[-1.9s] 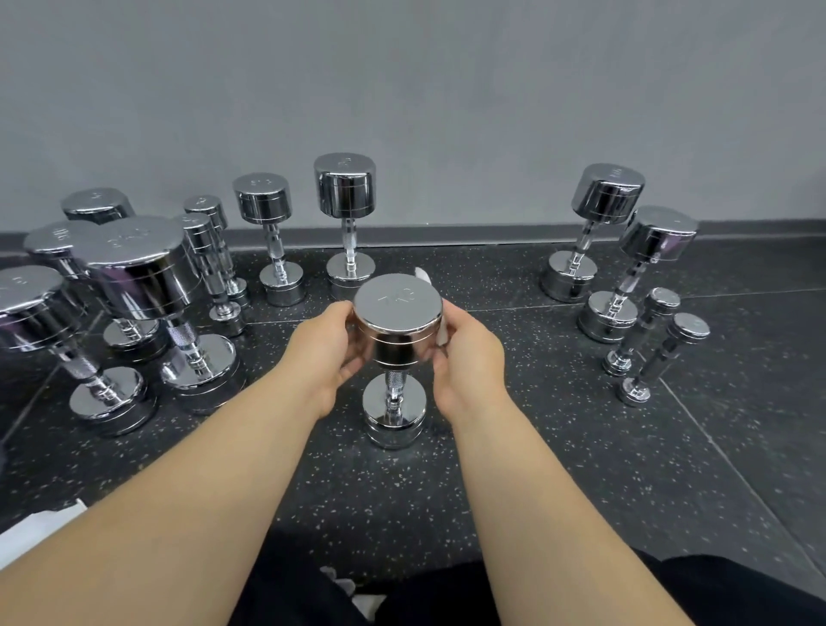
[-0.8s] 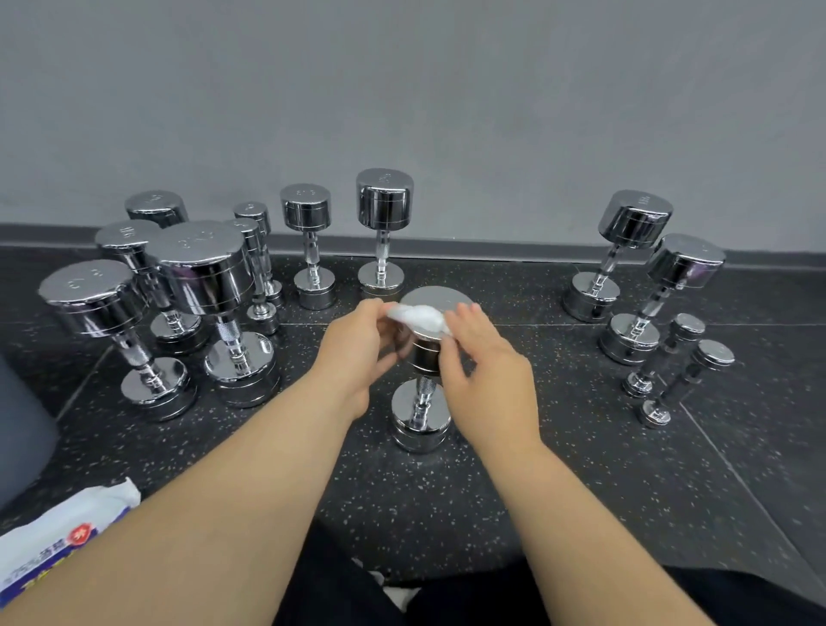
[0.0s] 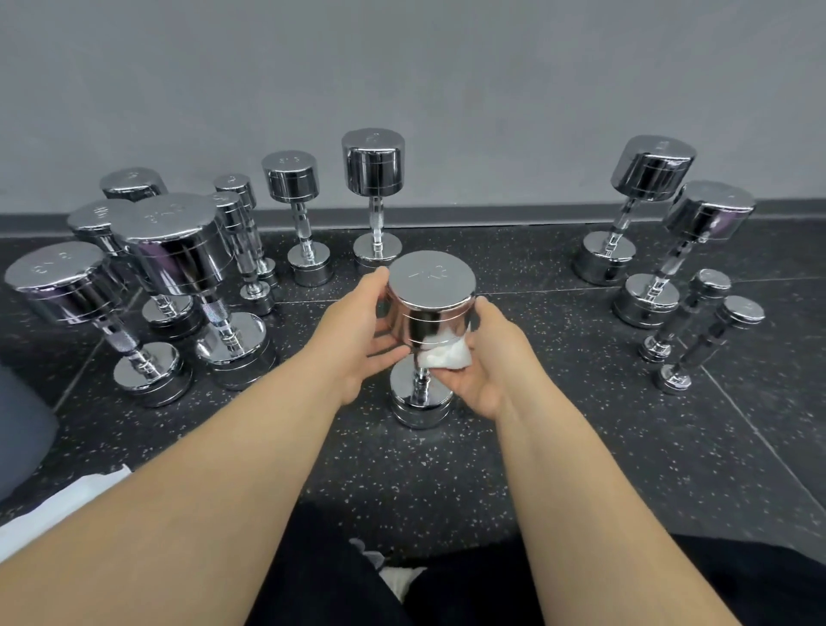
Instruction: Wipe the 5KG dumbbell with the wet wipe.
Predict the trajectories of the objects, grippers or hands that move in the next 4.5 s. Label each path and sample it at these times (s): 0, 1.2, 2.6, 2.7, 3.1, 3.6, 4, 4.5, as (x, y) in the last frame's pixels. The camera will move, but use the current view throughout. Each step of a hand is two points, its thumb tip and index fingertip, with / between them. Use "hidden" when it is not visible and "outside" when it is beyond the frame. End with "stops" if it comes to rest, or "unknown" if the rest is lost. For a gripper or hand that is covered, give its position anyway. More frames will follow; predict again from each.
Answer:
chrome dumbbell: (427, 341) (525, 335) (508, 348) (508, 346) (510, 348) (508, 351) (503, 328) (497, 305)
white wet wipe: (447, 355) (591, 277) (535, 317) (539, 311) (524, 324) (504, 340) (493, 324) (472, 307)
left hand: (390, 268)/(402, 287) (499, 354)/(489, 357) (461, 301)/(453, 311) (456, 293)/(451, 306) (458, 300)/(451, 324) (467, 315)/(461, 328) (447, 307)/(442, 297) (442, 278)/(444, 289)
right hand: (470, 301)/(440, 313) (598, 317)/(581, 319) (536, 351)/(525, 337) (542, 347)/(532, 331) (543, 333)/(531, 333) (521, 351)/(501, 355) (506, 334)/(486, 329) (479, 310)/(472, 314)

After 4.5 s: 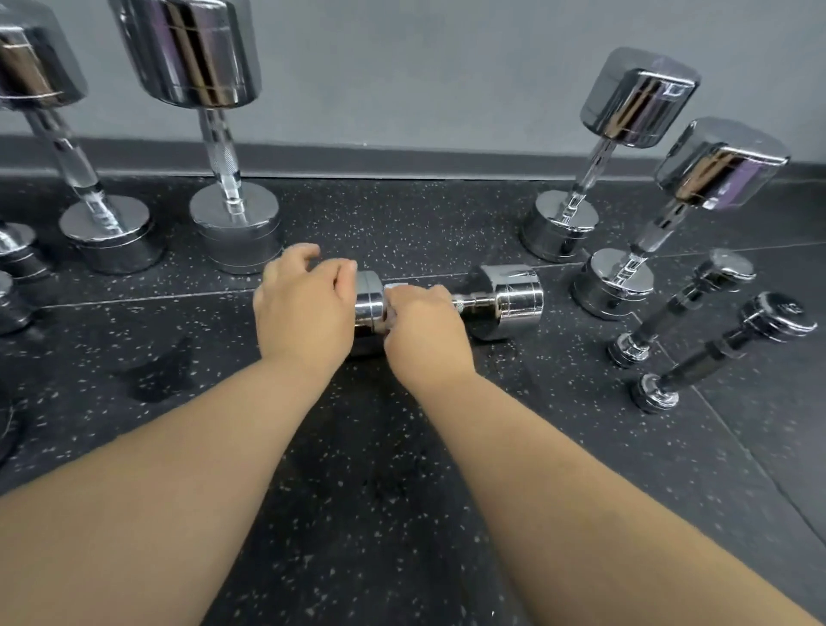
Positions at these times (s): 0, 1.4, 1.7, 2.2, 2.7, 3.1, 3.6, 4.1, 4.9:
chrome dumbbell: (430, 305) (406, 253) (428, 311) (471, 438) (467, 398) (438, 329) (434, 300) (453, 354) (462, 355)
white wet wipe: (391, 310) hidden hidden hidden hidden hidden hidden (421, 374) (406, 391)
left hand: (340, 262)/(346, 279) (351, 205)/(344, 220) (384, 310)/(366, 276) (413, 523)/(400, 378) (418, 449)/(386, 333) (385, 295)/(376, 278) (316, 255)/(330, 300) (330, 296)/(352, 328) (343, 308)/(340, 314)
right hand: (401, 314)/(391, 322) (433, 259)/(425, 244) (461, 319)/(441, 302) (497, 429)/(499, 446) (481, 398)/(462, 389) (438, 329)/(431, 309) (400, 319)/(399, 301) (404, 384)/(405, 345) (387, 335)/(391, 344)

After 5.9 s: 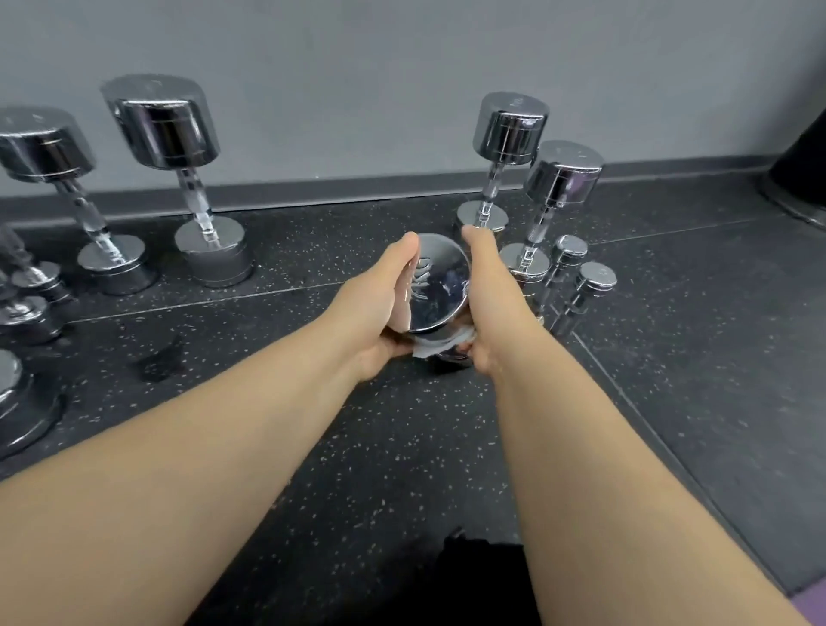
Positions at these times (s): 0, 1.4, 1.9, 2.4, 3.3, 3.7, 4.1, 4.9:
chrome dumbbell: (439, 297) (225, 404) (243, 400) (248, 399) (246, 397) (241, 403) stops
white wet wipe: (441, 343) (187, 293) (293, 271) (241, 242) (159, 267) (269, 239) (342, 298) (298, 278)
left hand: (426, 238)/(437, 264) (200, 303)/(205, 305) (260, 302)/(308, 307) (214, 268)/(265, 250) (160, 314)/(212, 301) (263, 298)/(305, 265) (290, 345)/(359, 313) (249, 303)/(276, 244)
right hand: (454, 230)/(424, 275) (302, 378)/(307, 269) (198, 425)/(267, 292) (202, 420)/(281, 281) (203, 419)/(288, 275) (210, 409)/(258, 282) (234, 391)/(242, 325) (190, 426)/(264, 297)

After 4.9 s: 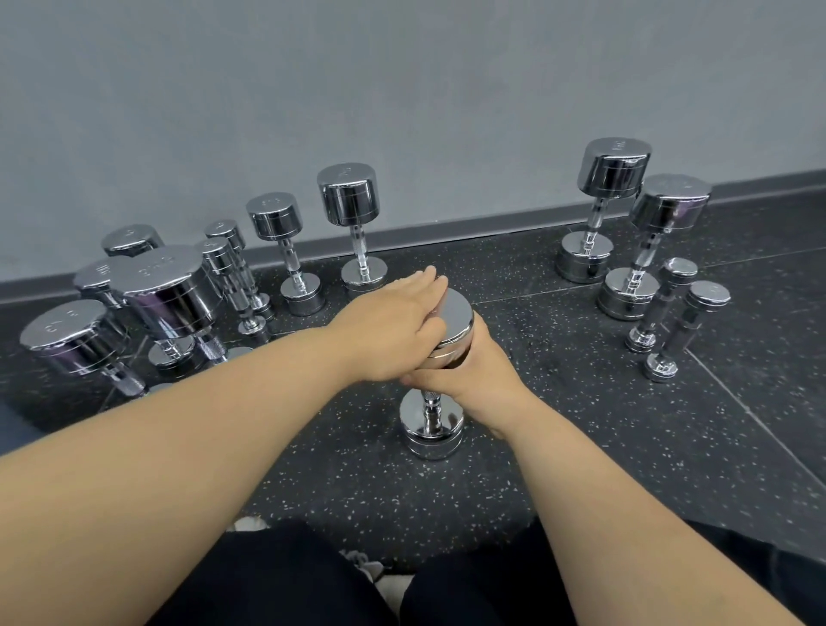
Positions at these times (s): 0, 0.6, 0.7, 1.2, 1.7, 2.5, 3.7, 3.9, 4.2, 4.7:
white wet wipe: (463, 295) (441, 286) (481, 307) (432, 332) (450, 326) (471, 346) (443, 356) (437, 377) (437, 380) (427, 359)
left hand: (433, 310)/(443, 273) (416, 285)/(428, 301) (458, 306)/(486, 310) (401, 342)/(437, 330) (421, 300)/(436, 295) (402, 312)/(408, 284) (399, 327)/(398, 307) (396, 323)/(394, 306) (398, 335)/(406, 336) (404, 371)/(400, 362)
right hand: (398, 388)/(432, 309) (399, 387)/(434, 312) (403, 388)/(424, 332) (401, 388)/(433, 332) (470, 301)/(456, 296) (473, 351)/(465, 331) (441, 369)/(437, 364) (435, 384)/(432, 388) (432, 391)/(439, 401) (431, 374)/(438, 363)

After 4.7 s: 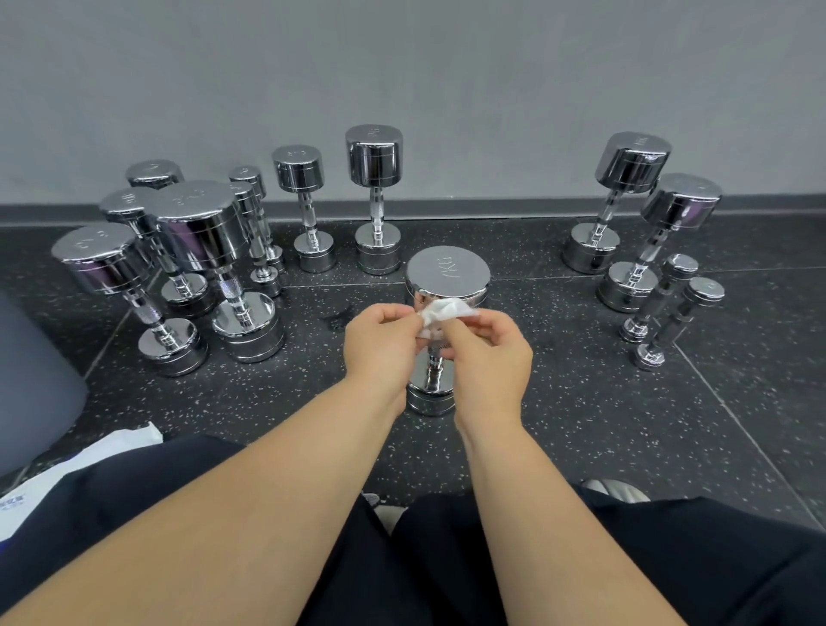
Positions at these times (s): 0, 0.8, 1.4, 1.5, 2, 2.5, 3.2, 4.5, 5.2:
white wet wipe: (444, 312) (438, 337) (414, 328) (412, 306) (418, 296) (411, 283) (402, 288) hidden (488, 302)
left hand: (420, 322)/(418, 313) (434, 326)/(429, 324) (400, 314)/(413, 302) (397, 301)/(410, 288) (393, 283)/(407, 268) (398, 294)/(420, 294) (428, 259)/(431, 273) (429, 231)/(441, 247) (417, 236)/(433, 246)
right hand: (446, 326)/(454, 316) (473, 288)/(470, 278) (471, 292)/(463, 277) (473, 292)/(467, 276) (475, 244)/(462, 252) (472, 256)/(455, 257) (497, 265)/(468, 274) (461, 264)/(451, 272) (506, 269)/(463, 271)

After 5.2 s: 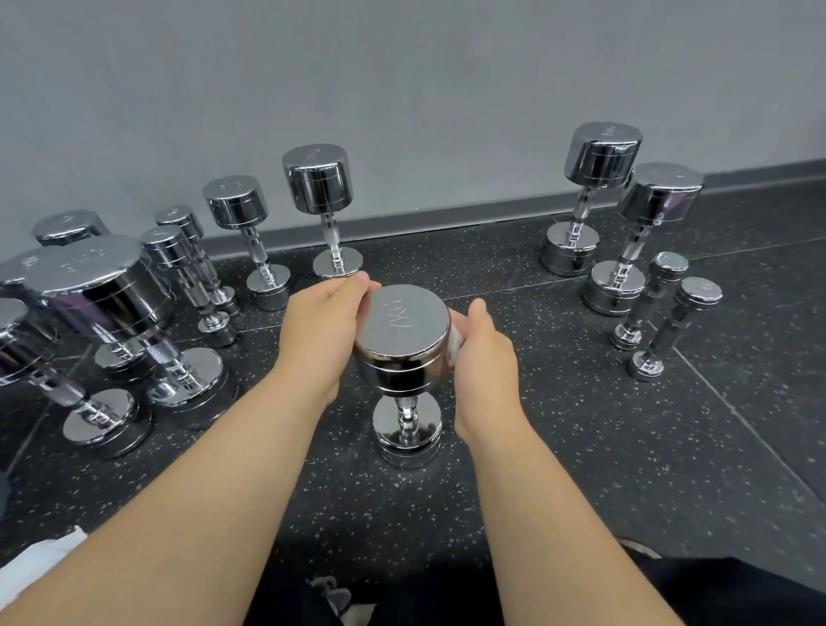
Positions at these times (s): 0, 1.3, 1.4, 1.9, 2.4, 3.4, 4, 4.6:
white wet wipe: (454, 343) (407, 407) (412, 400) (404, 399) (406, 404) (368, 292) (407, 330) (448, 369)
left hand: (361, 274)/(381, 285) (353, 324)/(371, 306) (350, 326)/(368, 308) (351, 325)/(377, 326) (407, 415)/(420, 404) (372, 312)/(385, 307) (367, 292)/(381, 280) (361, 314)/(374, 317)
right hand: (471, 301)/(421, 309) (425, 420)/(392, 386) (425, 410)/(412, 365) (417, 421)/(409, 366) (416, 411)/(412, 396) (471, 295)/(441, 302) (412, 310)/(393, 313) (442, 344)/(431, 326)

